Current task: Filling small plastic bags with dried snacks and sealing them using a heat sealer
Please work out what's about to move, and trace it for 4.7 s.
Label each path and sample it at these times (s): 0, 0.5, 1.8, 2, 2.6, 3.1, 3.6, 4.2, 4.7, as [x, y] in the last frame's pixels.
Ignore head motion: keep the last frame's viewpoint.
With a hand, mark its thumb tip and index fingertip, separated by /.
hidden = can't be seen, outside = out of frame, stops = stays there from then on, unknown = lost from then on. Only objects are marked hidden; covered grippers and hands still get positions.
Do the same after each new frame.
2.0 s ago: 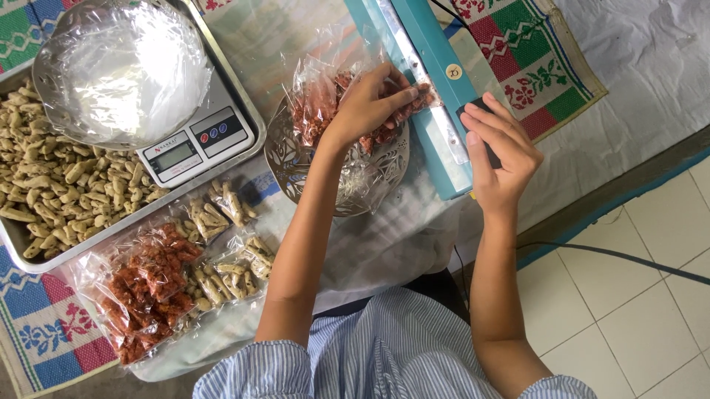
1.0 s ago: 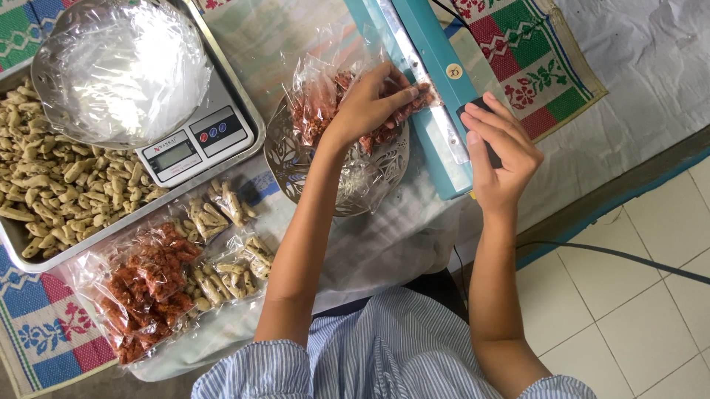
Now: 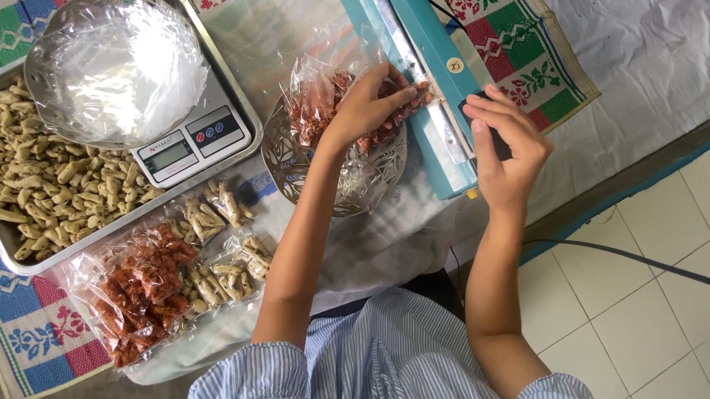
small clear bag of red snacks: [419, 95] [421, 95] [417, 96] [415, 98] [339, 50] [360, 60] [390, 140] [258, 83] [232, 113]
dark metal tweezers: hidden hidden hidden hidden hidden hidden hidden [335, 155] [334, 123]
left hand: [413, 89]/[405, 92] [418, 92]/[406, 91] [412, 92]/[403, 92] [411, 92]/[403, 95] [336, 61]/[328, 50] [352, 61]/[348, 40] [393, 151]/[417, 117] [231, 63]/[245, 52] [231, 103]/[224, 93]
right hand: [481, 115]/[466, 105] [482, 112]/[468, 103] [482, 110]/[468, 102] [478, 114]/[465, 106] [477, 114]/[466, 103] [508, 158]/[490, 138] [457, 139]/[478, 88] [323, 157]/[320, 154] [324, 132]/[322, 128]

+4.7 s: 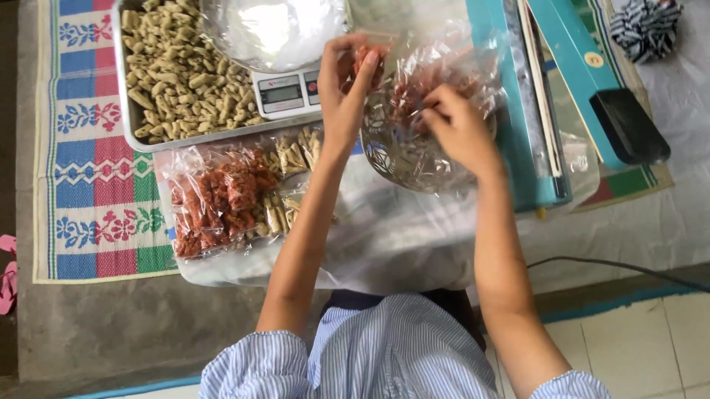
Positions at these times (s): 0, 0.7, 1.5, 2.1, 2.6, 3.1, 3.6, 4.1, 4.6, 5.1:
small clear bag of red snacks: [367, 64] [349, 79] [358, 84] [360, 85] [361, 85] [362, 87] [365, 88] stops
dark metal tweezers: [435, 109] [406, 69] [409, 73] [409, 73] [410, 72] [408, 73] [410, 72] stops
left hand: [372, 54]/[367, 46] [358, 71]/[352, 41] [366, 77]/[362, 47] [368, 78]/[365, 50] [369, 77]/[365, 49] [372, 80]/[365, 52] [376, 81]/[371, 53] [379, 81]/[373, 58] [378, 81]/[378, 63] [379, 83]/[381, 67]
right hand: [423, 113]/[421, 110] [417, 69]/[416, 74] [418, 70]/[420, 79] [416, 70]/[418, 80] [419, 69]/[419, 78] [416, 71]/[417, 79] [418, 69]/[420, 79] stops

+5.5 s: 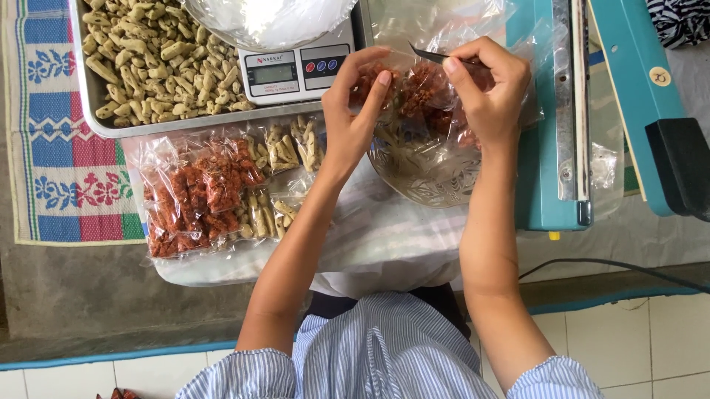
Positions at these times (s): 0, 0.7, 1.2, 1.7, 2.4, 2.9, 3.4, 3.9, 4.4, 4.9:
small clear bag of red snacks: [375, 84] [384, 87] stops
left hand: [386, 74]/[389, 55] [387, 74]/[397, 66] [383, 70]/[399, 64] [385, 73]/[401, 71] [385, 72]/[400, 70] [391, 74]/[406, 72] [388, 74]/[405, 73] [384, 72]/[399, 68] [386, 72]/[401, 70] [386, 72]/[404, 73]
right hand: [449, 59]/[447, 69] [441, 63]/[440, 74] [444, 62]/[444, 72] [447, 60]/[445, 73] [445, 62]/[444, 74] [440, 65]/[440, 74] [439, 63]/[437, 73] [443, 62]/[441, 72] [451, 57]/[448, 70] [462, 49]/[457, 64]

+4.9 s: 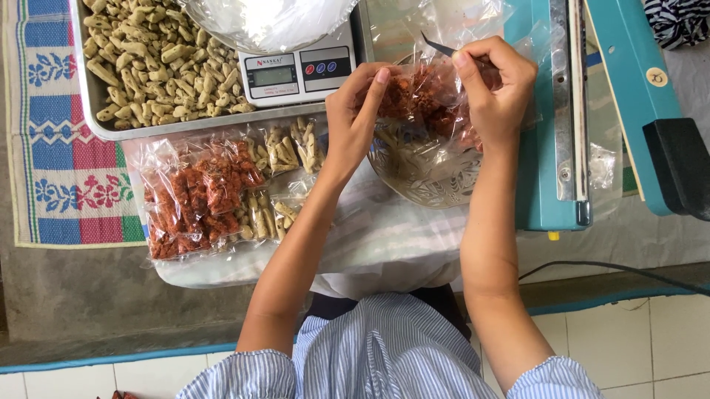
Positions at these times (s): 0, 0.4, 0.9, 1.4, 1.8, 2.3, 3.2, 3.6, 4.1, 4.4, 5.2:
small clear bag of red snacks: [385, 90] [367, 84] [363, 75] [383, 84] [386, 88] stops
dark metal tweezers: [446, 51] [439, 77] [445, 92] [439, 61] [435, 68] [431, 65] [430, 66] [436, 63] [434, 62] stops
left hand: [385, 74]/[403, 75] [348, 63]/[365, 58] [365, 64]/[360, 47] [393, 77]/[394, 64] [394, 80]/[399, 73] [399, 82]/[399, 71] [401, 83]/[401, 76] [402, 84]/[403, 75] [401, 83]/[402, 76] stops
right hand: [460, 51]/[455, 66] [433, 73]/[432, 85] [443, 87]/[434, 103] [451, 62]/[444, 68] [446, 69]/[438, 71] [443, 63]/[441, 76] [442, 65]/[440, 79] [451, 63]/[446, 77] [447, 63]/[442, 75] stops

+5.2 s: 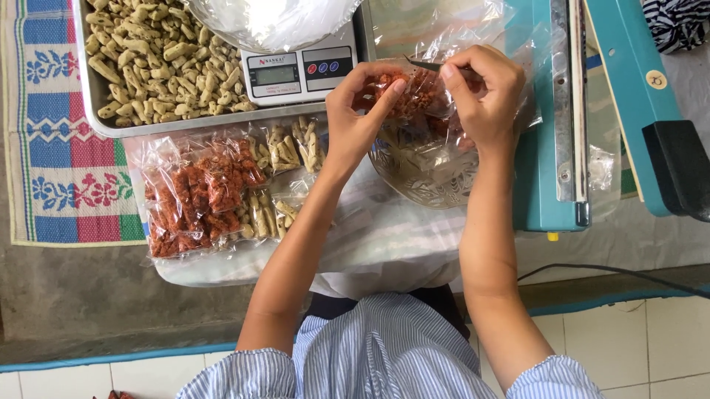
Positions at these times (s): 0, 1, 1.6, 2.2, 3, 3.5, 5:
left hand: [401, 82]/[401, 76] [412, 90]/[413, 82] [413, 90]/[412, 84] [413, 90]/[415, 86] [411, 91]/[413, 82] [416, 96]/[415, 94] [404, 85]/[408, 100]

